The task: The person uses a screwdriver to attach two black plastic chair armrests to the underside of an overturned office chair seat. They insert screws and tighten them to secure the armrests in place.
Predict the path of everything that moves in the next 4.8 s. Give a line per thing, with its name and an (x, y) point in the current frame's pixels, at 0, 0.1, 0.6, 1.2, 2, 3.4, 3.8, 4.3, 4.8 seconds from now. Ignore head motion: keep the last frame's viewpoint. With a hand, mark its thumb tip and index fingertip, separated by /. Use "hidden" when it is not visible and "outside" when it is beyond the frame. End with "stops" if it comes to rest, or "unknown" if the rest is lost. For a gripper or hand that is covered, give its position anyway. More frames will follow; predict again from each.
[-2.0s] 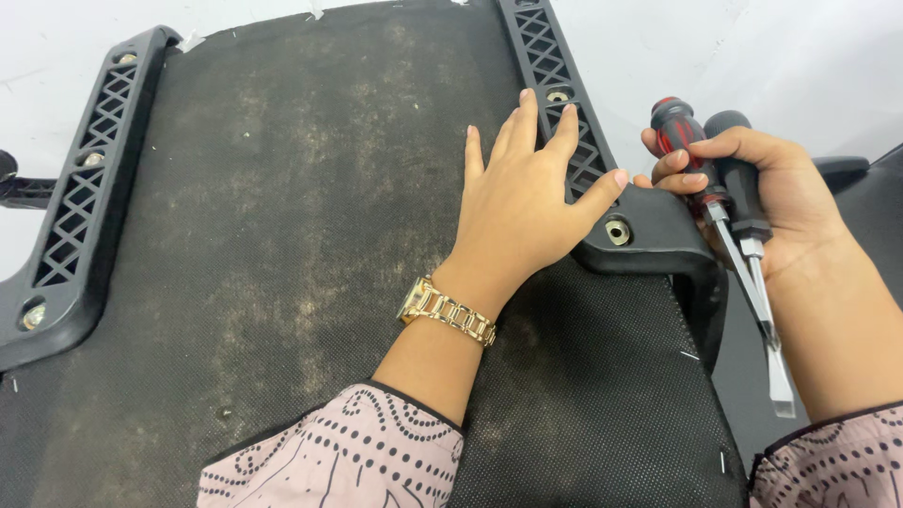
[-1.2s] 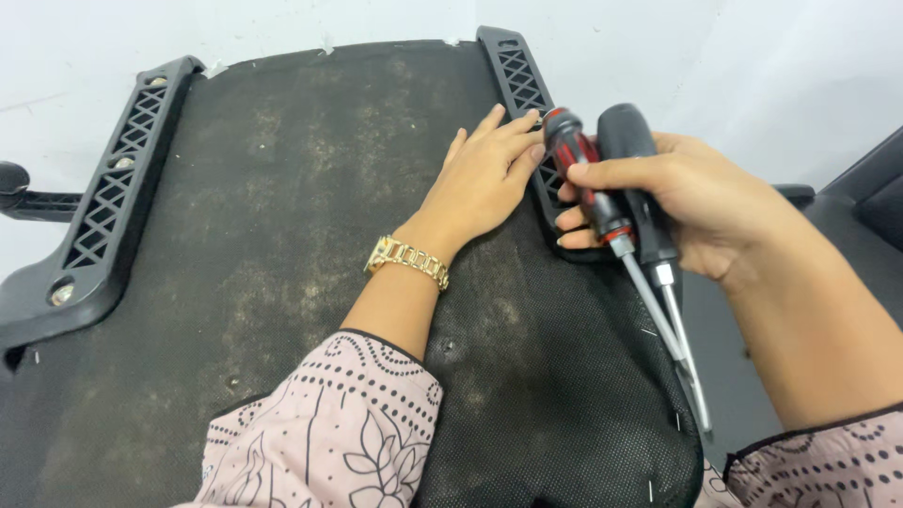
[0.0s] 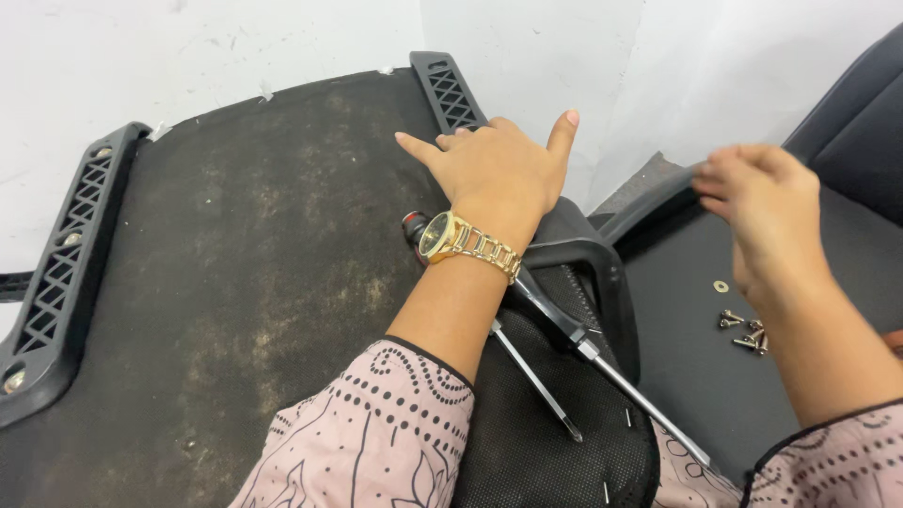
bunch of metal screws: (748, 334) (748, 334) (748, 334) (743, 324) (780, 345) (339, 205) stops
long metal screw: hidden hidden hidden hidden hidden hidden (380, 204) (426, 120) (534, 168)
left hand: (566, 116)/(490, 139) (574, 128)/(490, 107) (701, 204)/(661, 155) (636, 192)/(635, 181) (601, 87)/(596, 80) (306, 123)/(347, 142) (310, 121)/(351, 119) (357, 111)/(376, 125) (501, 188)/(490, 163)
right hand: (712, 175)/(712, 173) (703, 260)/(725, 249) (715, 309)/(768, 295) (713, 319)/(730, 327) (770, 299)/(772, 311) (408, 138)/(396, 128) (395, 212)/(410, 187) (442, 140)/(444, 125) (539, 126)/(536, 156)

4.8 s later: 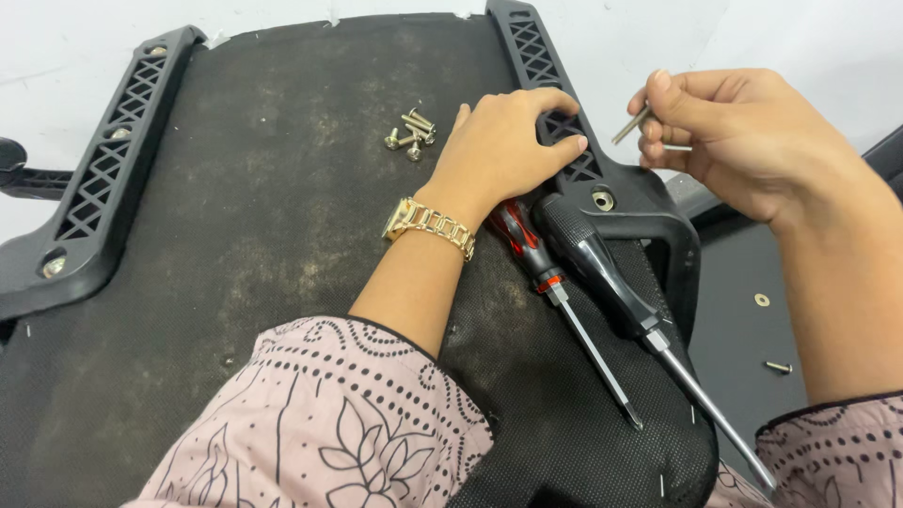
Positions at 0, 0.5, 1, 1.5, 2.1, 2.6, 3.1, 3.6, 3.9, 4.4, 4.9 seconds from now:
long metal screw: (631, 126) (617, 122) (613, 123) (601, 111) (606, 118) (609, 120) (605, 182) (611, 185) (605, 195) (605, 201) (602, 201)
left hand: (582, 145)/(571, 115) (589, 162)/(559, 126) (589, 162)/(558, 128) (576, 156)/(547, 126) (576, 156)/(547, 125) (576, 156)/(549, 125) (581, 163)/(555, 129) (593, 168)/(562, 130) stops
right hand: (653, 75)/(635, 112) (644, 82)/(623, 111) (636, 86)/(619, 112) (617, 81)/(605, 100) (624, 87)/(611, 108) (625, 90)/(612, 111) (604, 149)/(603, 169) (605, 152)/(603, 180) (588, 169)/(606, 194) (584, 193)/(598, 190) (586, 185)/(624, 192)

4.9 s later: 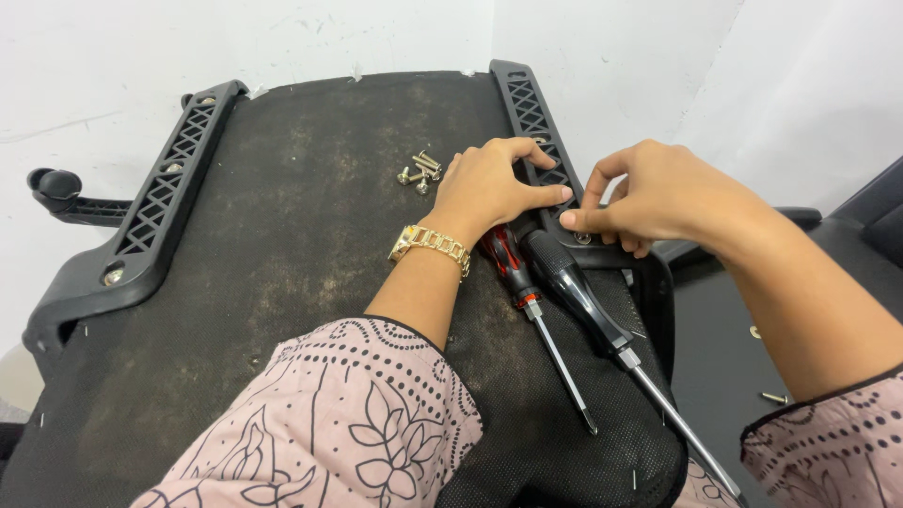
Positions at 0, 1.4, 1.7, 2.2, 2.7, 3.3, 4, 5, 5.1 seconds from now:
red and black screwdriver: (529, 305) (529, 305) (529, 305) (529, 305) (548, 291) (703, 50) (627, 79) (605, 88) (597, 87)
black flathead screwdriver: (617, 343) (677, 57) (659, 80) (545, 299) (536, 284) stops
long metal screw: (583, 234) (577, 215) stops
left hand: (569, 200)/(545, 170) (566, 193)/(543, 167) (566, 193)/(541, 166) (544, 126)/(545, 166) (542, 114)/(553, 158) (572, 184)/(545, 146) (567, 194)/(539, 154) stops
right hand: (566, 220)/(601, 225) outside outside (517, 242)/(524, 220) (497, 279)/(532, 262) outside (604, 45)/outside (595, 68)/(607, 37) (576, 69)/(613, 43)

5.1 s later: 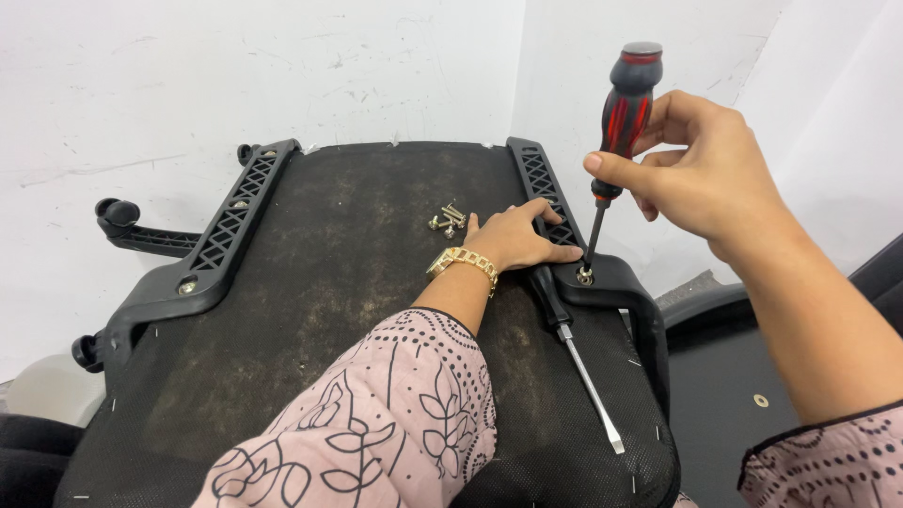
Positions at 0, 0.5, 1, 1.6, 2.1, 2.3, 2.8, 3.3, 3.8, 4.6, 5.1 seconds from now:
red and black screwdriver: (610, 179) (623, 176) (622, 178) (634, 167) (542, 362) (547, 353) (539, 345) stops
black flathead screwdriver: (560, 322) (560, 322) (560, 322) (560, 322) (560, 322) (573, 324) (601, 329) (677, 151) (639, 165) (626, 171) (615, 162)
left hand: (581, 259)/(557, 225) (581, 260)/(556, 225) (580, 261)/(555, 225) (579, 251)/(556, 224) (551, 184)/(560, 227) (551, 189)/(564, 227) (538, 192)/(560, 226) (573, 258)/(557, 226) stops
right hand: (594, 165)/(623, 148) (609, 158)/(628, 147) (622, 149)/(620, 138) (618, 119)/(656, 78) (499, 319)/(533, 280) (499, 301)/(538, 268) (571, 317)/(587, 272) (696, 128)/(720, 92) (645, 158)/(648, 116) (632, 165)/(625, 118) (603, 170)/(641, 123)

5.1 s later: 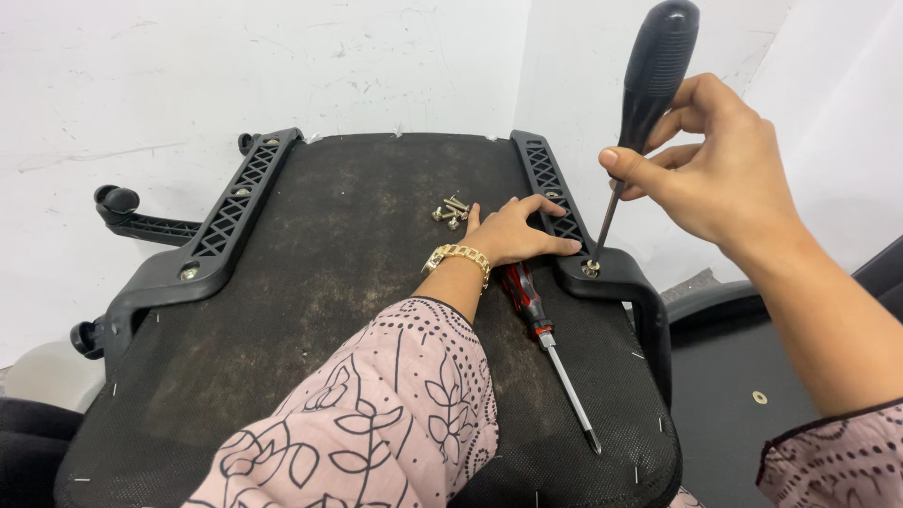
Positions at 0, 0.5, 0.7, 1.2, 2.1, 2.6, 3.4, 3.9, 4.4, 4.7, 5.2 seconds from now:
black flathead screwdriver: (632, 144) (682, 142) (678, 146) (658, 153) (622, 156) (639, 155) (674, 284) (672, 281) (749, 143) (681, 137) (677, 145)
left hand: (579, 250)/(563, 217) (578, 250)/(563, 216) (579, 249)/(563, 214) (590, 220)/(614, 209) (610, 261)/(611, 244) (606, 257)/(611, 239) (586, 240)/(549, 225) (585, 236)/(563, 191) (591, 256)/(574, 208) (581, 263)/(563, 207) (577, 282)/(563, 211)
right hand: (614, 157)/(655, 110) (647, 149)/(685, 113) (649, 155)/(702, 106) (659, 149)/(655, 125) (625, 151)/(624, 112) (622, 158)/(646, 149) (618, 318)/(631, 280) (615, 309)/(630, 263) (788, 70)/(773, 79) (682, 107)/(680, 86) (685, 112)/(708, 52)

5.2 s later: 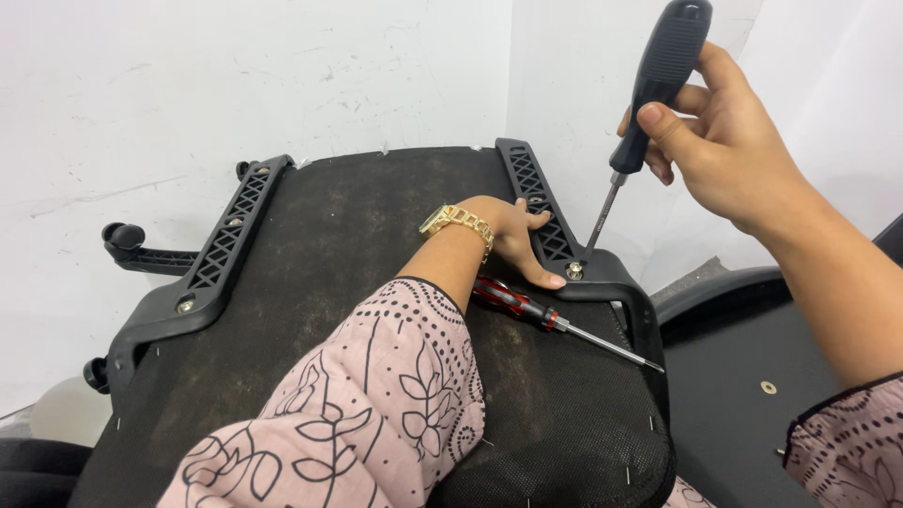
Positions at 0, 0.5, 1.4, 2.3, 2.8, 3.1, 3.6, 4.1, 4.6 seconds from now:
black flathead screwdriver: (632, 148) (615, 148) (595, 150) (607, 157) (608, 156) (614, 153) (588, 155) (622, 155) (607, 158)
left hand: (561, 290)/(545, 219) (578, 258)/(545, 219) (567, 259)/(546, 215) (557, 249)/(544, 219) (579, 256)/(543, 220) (580, 258)/(543, 222) (573, 261)/(544, 223) (552, 247)/(543, 219) unknown
right hand: (642, 114)/(659, 53) (616, 115)/(645, 49) (583, 134)/(590, 112) (609, 153)/(598, 109) (608, 148)/(592, 105) (617, 144)/(601, 104) (572, 150)/(596, 98) (603, 150)/(644, 95) (605, 169)/(613, 131)

